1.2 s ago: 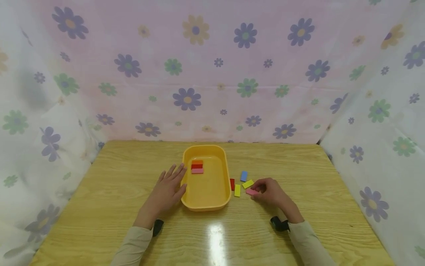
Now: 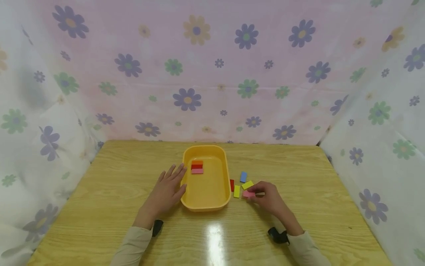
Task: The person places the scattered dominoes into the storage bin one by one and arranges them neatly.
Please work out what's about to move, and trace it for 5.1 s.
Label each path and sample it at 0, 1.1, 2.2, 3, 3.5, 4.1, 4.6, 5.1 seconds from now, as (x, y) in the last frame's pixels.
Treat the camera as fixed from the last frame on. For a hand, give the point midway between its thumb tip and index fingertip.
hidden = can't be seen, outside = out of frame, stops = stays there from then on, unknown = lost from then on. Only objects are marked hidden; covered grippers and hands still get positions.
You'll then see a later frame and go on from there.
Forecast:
pink domino: (249, 194) (238, 196) (228, 192) (213, 178) (204, 166) (198, 159) (197, 175) (197, 176)
right hand: (243, 195) (237, 192) (230, 185) (214, 170) (206, 158) (198, 152) (196, 166) (199, 169)

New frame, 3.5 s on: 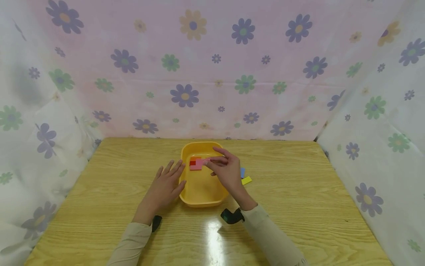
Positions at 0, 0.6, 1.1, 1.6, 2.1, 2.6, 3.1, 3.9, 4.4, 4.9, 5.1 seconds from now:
pink domino: (202, 162) (196, 156) (195, 172) stops
right hand: (204, 154) (196, 149) (194, 163) (197, 166) (198, 165) (197, 165) (195, 165) (204, 152) (232, 159) (253, 171) (253, 174)

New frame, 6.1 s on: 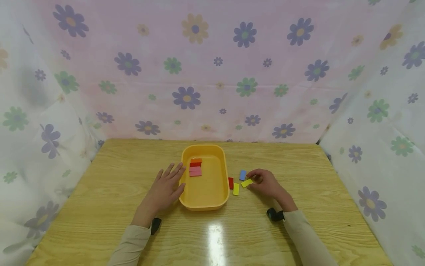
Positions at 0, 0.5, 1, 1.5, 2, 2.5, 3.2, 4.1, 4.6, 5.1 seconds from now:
yellow domino: (247, 183) (246, 183) (248, 184) (247, 186) (246, 187) (244, 190) (241, 191) (233, 191) (221, 187) (207, 172)
right hand: (243, 182) (242, 183) (245, 186) (244, 187) (243, 188) (241, 191) (241, 188) (235, 186) (222, 182) (209, 168)

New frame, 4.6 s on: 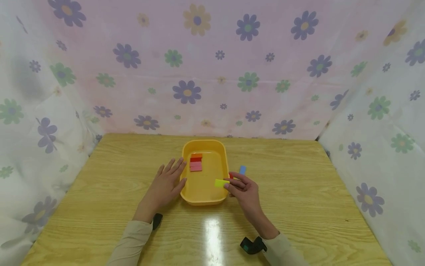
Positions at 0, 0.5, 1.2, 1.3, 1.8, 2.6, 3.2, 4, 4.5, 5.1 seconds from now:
yellow domino: (222, 183) (209, 169) (197, 151) (197, 150) (193, 166) (196, 172) stops
right hand: (223, 179) (210, 164) (198, 148) (196, 146) (193, 159) (197, 166) (196, 167) (206, 150) (234, 151) (242, 163)

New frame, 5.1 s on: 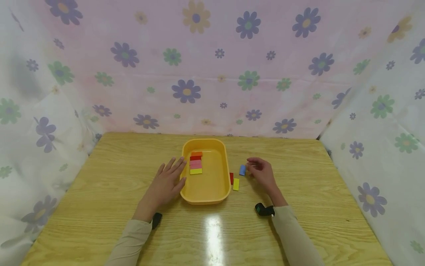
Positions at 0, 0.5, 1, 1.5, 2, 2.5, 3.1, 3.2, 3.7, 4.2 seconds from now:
blue domino: (242, 170) (242, 170) (242, 172) (243, 174) (244, 175) (246, 176) (243, 179) (243, 179) (243, 182) (239, 183)
right hand: (242, 163) (243, 166) (238, 171) (239, 175) (239, 177) (240, 177) (239, 180) stops

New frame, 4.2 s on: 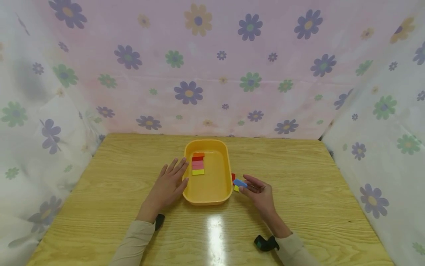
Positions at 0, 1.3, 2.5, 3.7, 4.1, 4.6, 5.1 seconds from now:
blue domino: (240, 184) (218, 177) (196, 174) stops
right hand: (238, 182) (219, 173) (196, 167) (199, 171) (199, 170) (201, 167) (214, 159)

